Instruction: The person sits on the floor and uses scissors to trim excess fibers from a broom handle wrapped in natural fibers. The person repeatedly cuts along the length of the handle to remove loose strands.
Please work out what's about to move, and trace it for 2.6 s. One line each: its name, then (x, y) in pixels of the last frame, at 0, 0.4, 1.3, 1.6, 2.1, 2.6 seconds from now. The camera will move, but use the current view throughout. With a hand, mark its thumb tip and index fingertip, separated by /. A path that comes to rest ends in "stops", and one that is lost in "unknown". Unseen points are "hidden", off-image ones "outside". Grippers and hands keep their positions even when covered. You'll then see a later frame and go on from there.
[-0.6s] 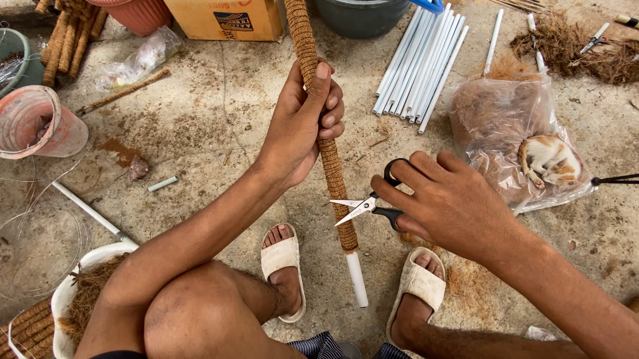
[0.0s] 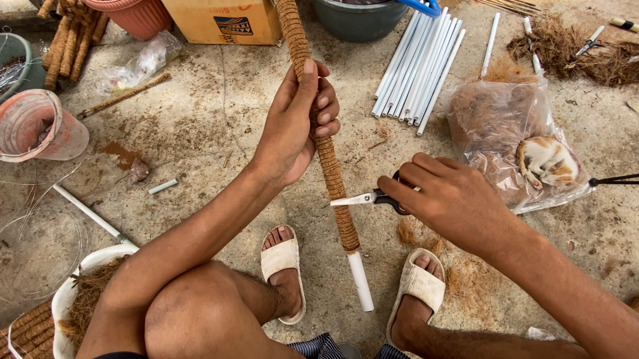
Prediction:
fiber-wrapped pole with white end: (326, 152) (334, 152) (304, 110) (271, 118) (461, 58) hidden
black-handled scissors: (377, 196) (378, 183) (383, 186) (380, 194) (500, 134) (548, 174)
left hand: (307, 66)/(327, 79) (313, 73)/(335, 81) (237, 16)/(269, 24) outside (389, 120)/(407, 106) unknown
right hand: (399, 205)/(384, 182) (397, 203)/(392, 169) (370, 213)/(368, 200) (373, 223)/(365, 204) (462, 169)/(460, 144) (555, 180)/(555, 184)

